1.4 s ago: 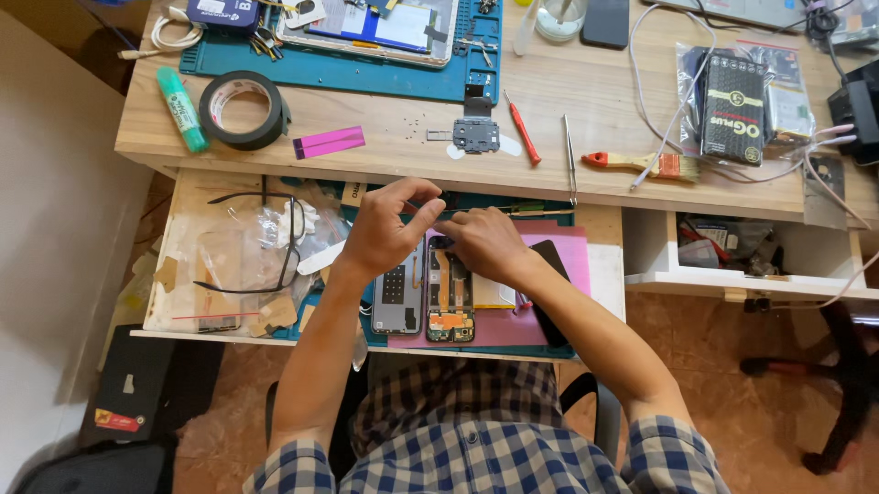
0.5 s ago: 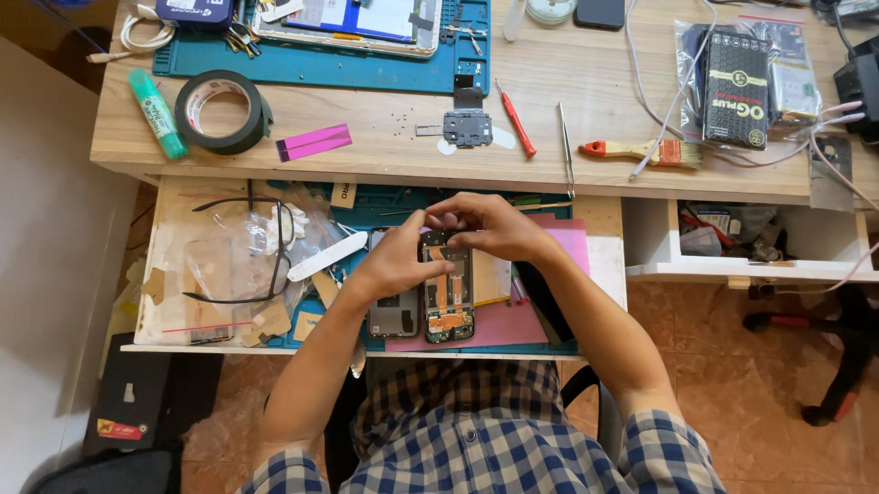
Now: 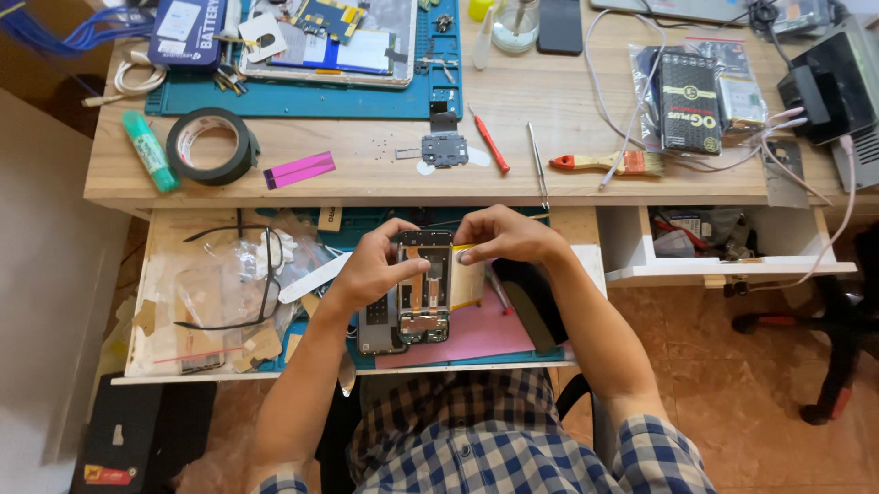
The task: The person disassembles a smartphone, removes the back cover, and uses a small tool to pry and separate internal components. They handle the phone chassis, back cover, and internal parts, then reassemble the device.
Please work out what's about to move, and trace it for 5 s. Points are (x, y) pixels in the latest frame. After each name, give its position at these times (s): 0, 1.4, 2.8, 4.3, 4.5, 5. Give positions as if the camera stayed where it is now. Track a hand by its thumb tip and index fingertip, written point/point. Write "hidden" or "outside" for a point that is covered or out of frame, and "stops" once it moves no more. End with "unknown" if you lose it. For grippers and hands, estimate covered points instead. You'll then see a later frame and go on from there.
smartphone chassis frame: (424, 287) (424, 275) (427, 253) (396, 284) (409, 274) (426, 287)
white phone battery with yellow edges: (467, 276) (505, 213) (555, 108) stops
left hand: (427, 271)/(428, 243) (419, 239)/(432, 227) (394, 236)/(405, 212) (372, 257)/(410, 247) (379, 244)/(421, 237) (415, 278)/(425, 261)
right hand: (460, 274)/(456, 259) (520, 211)/(521, 202) (447, 256)/(451, 234) (432, 288)/(422, 290) (456, 274)/(438, 276) (668, 116)/(727, 103)

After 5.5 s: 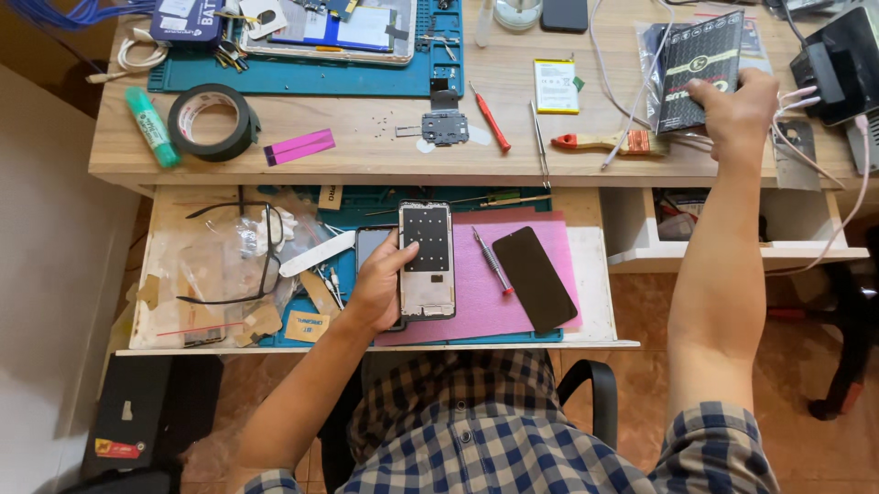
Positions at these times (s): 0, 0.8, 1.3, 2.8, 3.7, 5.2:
smartphone chassis frame: (426, 261) (445, 273) (444, 298) stops
black OG Plus box: (699, 73) (498, 188) (467, 262) (356, 266) (335, 291) (335, 291)
replacement screen with gold backing and flex cable: hidden hidden hidden (511, 213) (486, 226) (441, 229)
left hand: (417, 252)/(427, 235) (449, 273)/(419, 234) (463, 316)/(495, 247) (397, 313)/(343, 213) (487, 290)/(428, 204) (445, 251)/(446, 233)
right hand: (686, 91)/(716, 103) (507, 228)/(518, 204) (477, 273)/(461, 244) (574, 206)/(577, 218) (513, 235)/(514, 203) (473, 245)/(469, 247)

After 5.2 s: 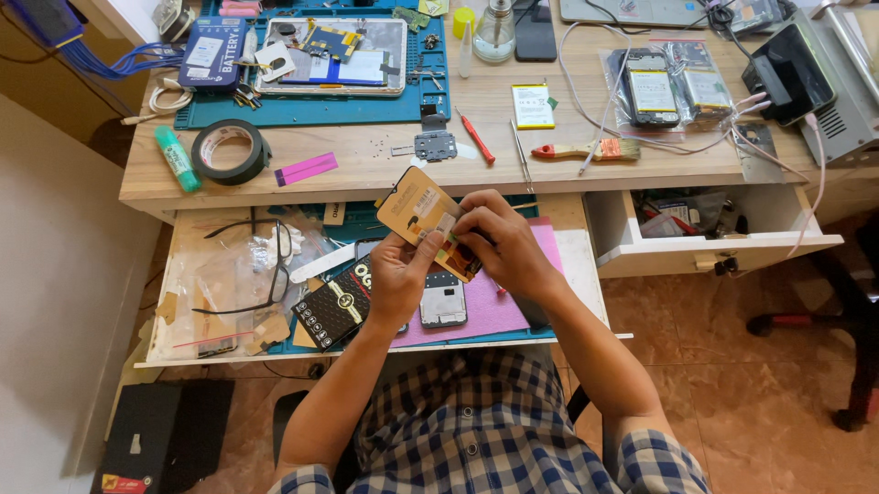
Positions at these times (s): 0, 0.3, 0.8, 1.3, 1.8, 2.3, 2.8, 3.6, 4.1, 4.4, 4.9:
replacement screen with gold backing and flex cable: (431, 225) (432, 226) (430, 225) (414, 220) (399, 219) (388, 223) (367, 230) (273, 235) (291, 230) (329, 229) (451, 246)
left hand: (436, 244)/(436, 231) (440, 245)/(442, 234) (440, 244)/(443, 233) (425, 238)/(429, 230) (411, 237)/(414, 226) (392, 239)/(395, 232) (377, 242)/(382, 246) (269, 252)/(265, 241) (285, 246)/(282, 233) (322, 245)/(326, 236) (437, 276)/(444, 228)
right hand: (461, 238)/(457, 239) (460, 248)/(463, 242) (454, 250)/(460, 244) (445, 241)/(448, 250) (429, 259)/(432, 260) (408, 290)/(408, 294) (397, 306)/(395, 312) (383, 286)/(378, 264) (375, 305)/(378, 266) (424, 216)/(413, 227) (495, 276)/(438, 261)

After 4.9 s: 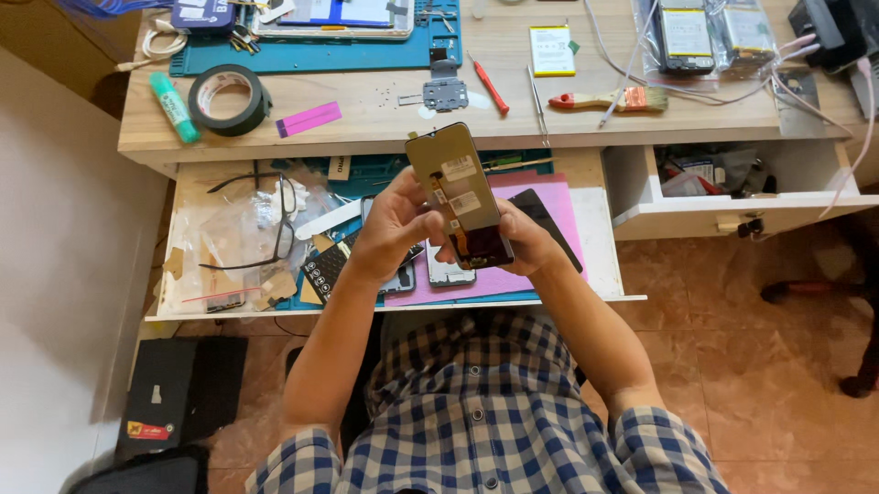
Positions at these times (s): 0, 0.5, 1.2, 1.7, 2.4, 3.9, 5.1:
replacement screen with gold backing and flex cable: (460, 196) (509, 188) (509, 193) (520, 190) (558, 180) (359, 131) (385, 139)
left hand: (445, 227)/(453, 177) (445, 214)/(443, 192) (501, 232)/(498, 189) (521, 245)/(509, 217) (453, 207)/(441, 197) (292, 110)/(353, 87) (329, 108)/(381, 90)
right hand: (507, 230)/(446, 214) (521, 249)/(498, 200) (526, 261)/(516, 176) (536, 249)/(517, 182) (587, 229)/(530, 194) (580, 125)/(577, 116) (533, 185)/(535, 188)

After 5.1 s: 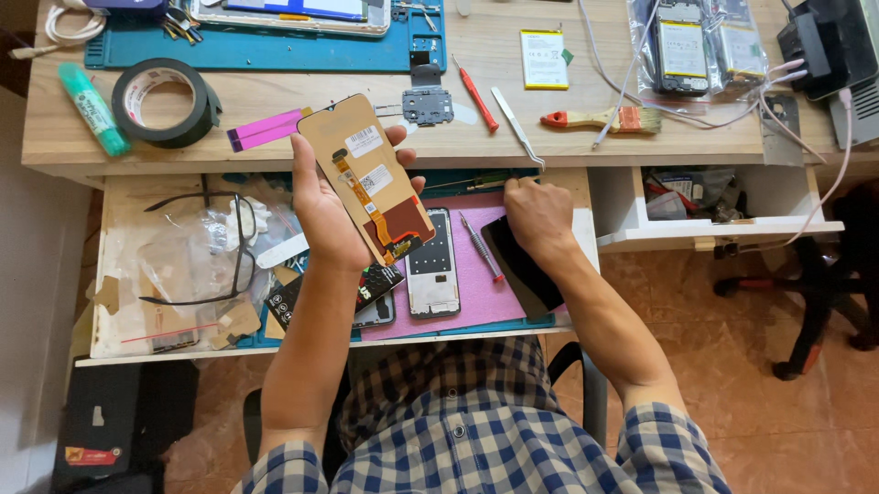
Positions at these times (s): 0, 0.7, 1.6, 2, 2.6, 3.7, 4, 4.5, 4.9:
replacement screen with gold backing and flex cable: (365, 178) (426, 185) (453, 211) (459, 222) (457, 204) stops
silver craft knife: hidden hidden (540, 202) (532, 193) (520, 186) stops
left hand: (299, 145)/(360, 119) (367, 141)/(432, 128) (445, 183)/(472, 176) (447, 186)/(463, 173) (447, 170)/(457, 150) (450, 167)/(459, 143) (448, 169)/(457, 145) (458, 166)/(463, 147) (457, 168)/(463, 152)
right hand: (517, 203)/(519, 205) (505, 208)/(501, 208) (507, 216)/(511, 198) (506, 202)/(506, 188) (498, 193)/(497, 180) stops

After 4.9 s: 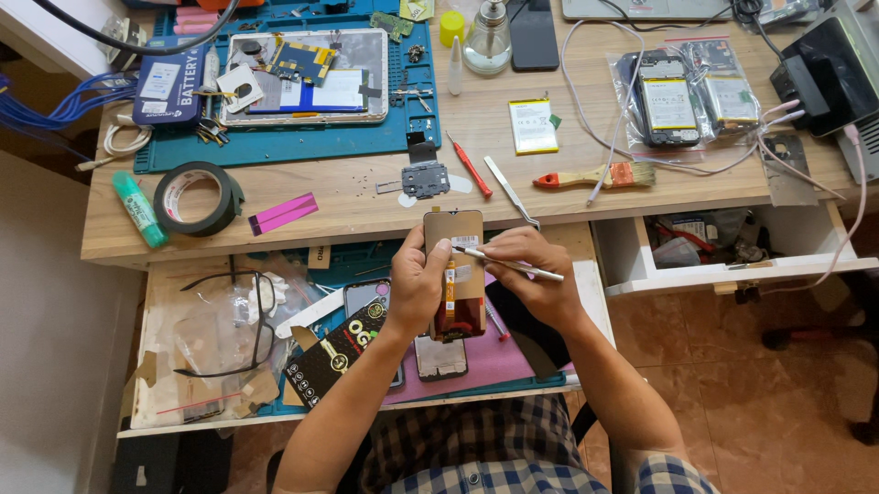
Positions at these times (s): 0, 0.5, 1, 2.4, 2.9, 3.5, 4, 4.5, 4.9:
replacement screen with gold backing and flex cable: (455, 274) (456, 286) (454, 283) (459, 267) (399, 280) (287, 332) (301, 352) (329, 342) (332, 346)
silver craft knife: (510, 263) (515, 294) (484, 273) (479, 277) (464, 281) (448, 285) (479, 259) hidden hidden
left hand: (448, 246)/(454, 230) (462, 264)/(472, 242) (458, 272)/(466, 246) (458, 282)/(465, 234) (396, 282)/(393, 234) (282, 327)/(266, 284) (292, 349)/(278, 310) (321, 337)/(308, 298) (325, 338)/(314, 299)
right hand: (487, 273)/(488, 262) (508, 295)/(488, 294) (497, 286)/(483, 276) (474, 285)/(489, 283) (499, 260)/(515, 265) (436, 292)/(457, 296) (473, 273)/(470, 262) (479, 274)/(480, 273) (474, 283)/(478, 282)

